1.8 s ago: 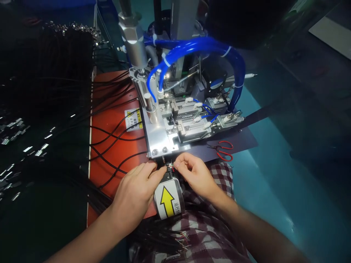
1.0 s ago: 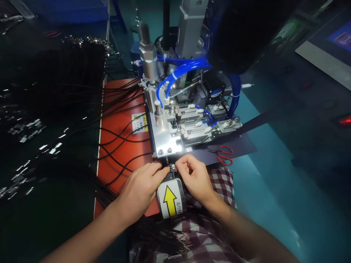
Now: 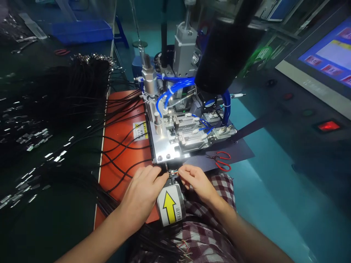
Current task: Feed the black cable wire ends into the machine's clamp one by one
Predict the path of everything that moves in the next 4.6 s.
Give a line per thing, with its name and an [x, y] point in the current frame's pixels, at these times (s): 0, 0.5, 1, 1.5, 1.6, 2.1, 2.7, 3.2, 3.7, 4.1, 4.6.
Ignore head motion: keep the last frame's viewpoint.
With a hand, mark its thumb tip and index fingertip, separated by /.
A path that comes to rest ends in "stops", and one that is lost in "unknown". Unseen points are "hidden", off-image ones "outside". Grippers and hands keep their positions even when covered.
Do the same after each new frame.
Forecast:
black cable with stripped wire ends: [168, 173] [168, 173] [169, 171] [162, 179] [161, 180] [146, 164] stops
black cable with stripped wire ends: hidden hidden hidden hidden hidden hidden [152, 230] [171, 197] [186, 191] [182, 189] [178, 194]
left hand: [161, 181]/[168, 176] [155, 181]/[168, 175] [160, 181]/[171, 174] [141, 194]/[155, 181] [134, 202]/[151, 182] [132, 204]/[149, 182] [141, 231]/[147, 245] [152, 209]/[157, 213] [192, 192]/[186, 198] [188, 190]/[188, 185] [182, 183]/[181, 194]
right hand: [177, 169]/[179, 177] [174, 166]/[178, 174] [176, 166]/[178, 174] [180, 164]/[178, 174] [181, 163]/[177, 173] [191, 166]/[186, 176] [199, 167]/[195, 176] [199, 184]/[192, 194] [195, 187]/[195, 197] [184, 191]/[187, 199] [180, 194]/[183, 202]

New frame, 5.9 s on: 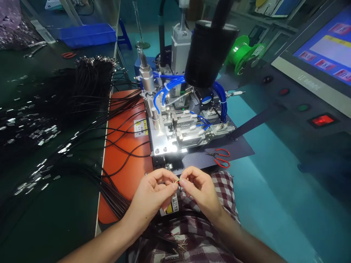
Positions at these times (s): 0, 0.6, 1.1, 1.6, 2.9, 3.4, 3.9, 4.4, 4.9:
black cable with stripped wire ends: [176, 182] [176, 183] [177, 182] [177, 183] [176, 184] [176, 182] [177, 183] [177, 183] [180, 190]
left hand: [180, 183]/[178, 183] [177, 184]/[176, 184] [177, 182]/[177, 187] [179, 182]/[177, 186] [177, 180]/[176, 187] [178, 179]/[176, 186] [179, 179]/[177, 185] [178, 178]/[177, 185] [183, 188]/[179, 194]
right hand: [180, 179]/[182, 183] [182, 180]/[183, 183] [182, 180]/[183, 184] [181, 179]/[183, 184] [178, 187]/[181, 191] [181, 180]/[184, 188] [180, 180]/[185, 186] [181, 180]/[183, 188] [181, 183]/[184, 188]

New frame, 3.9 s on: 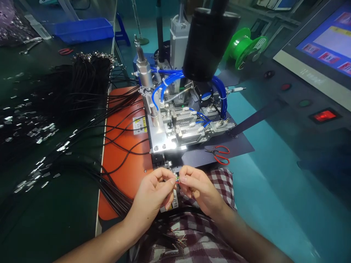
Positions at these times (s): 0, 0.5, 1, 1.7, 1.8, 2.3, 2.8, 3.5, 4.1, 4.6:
black cable with stripped wire ends: [176, 180] [176, 180] [179, 187] [176, 181] [176, 180] [177, 182] [177, 181] [180, 184] [177, 181] [177, 179]
left hand: [178, 176]/[176, 182] [177, 175]/[176, 182] [182, 185]/[178, 191] [177, 176]/[175, 182] [177, 176]/[175, 183] [180, 180]/[176, 184] [178, 178]/[176, 183] [181, 183]/[179, 185] [179, 178]/[178, 181] [178, 179]/[177, 185]
right hand: [179, 177]/[184, 183] [180, 177]/[182, 184] [180, 180]/[183, 185] [177, 185]/[181, 191] [178, 184]/[181, 190] [181, 177]/[184, 182] [180, 177]/[183, 184] [185, 182]/[188, 189] [183, 176]/[185, 182] [183, 173]/[181, 178]

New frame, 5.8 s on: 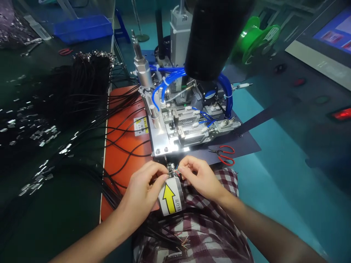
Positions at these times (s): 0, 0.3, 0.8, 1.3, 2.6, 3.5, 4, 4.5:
black cable with stripped wire ends: [169, 173] [170, 166] stops
left hand: [168, 175]/[169, 176] [161, 174]/[172, 167] stops
right hand: [179, 167]/[181, 173] [175, 162]/[177, 167] [174, 162]/[178, 169] [174, 163]/[178, 169] [173, 161]/[178, 169] [175, 163]/[178, 169] stops

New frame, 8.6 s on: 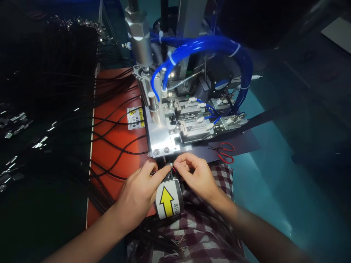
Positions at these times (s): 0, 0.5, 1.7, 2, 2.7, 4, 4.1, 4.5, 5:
black cable with stripped wire ends: [169, 167] [169, 167] [164, 168] [164, 167] [165, 167] [168, 166] [166, 167] [156, 171] [156, 171]
left hand: [159, 176]/[171, 166] [161, 176]/[170, 167] [156, 172]/[162, 174] [156, 174]/[163, 176] [152, 174]/[165, 170] [159, 178]/[171, 168] [154, 180]/[168, 170] [130, 196]/[141, 175] [130, 191]/[140, 171]
right hand: [177, 164]/[176, 166] [175, 170]/[176, 175] [173, 165]/[173, 163] [177, 162]/[176, 168] [175, 161]/[177, 168] [174, 159]/[176, 169] [173, 160]/[176, 169] [185, 155]/[180, 164] [201, 160]/[195, 167]

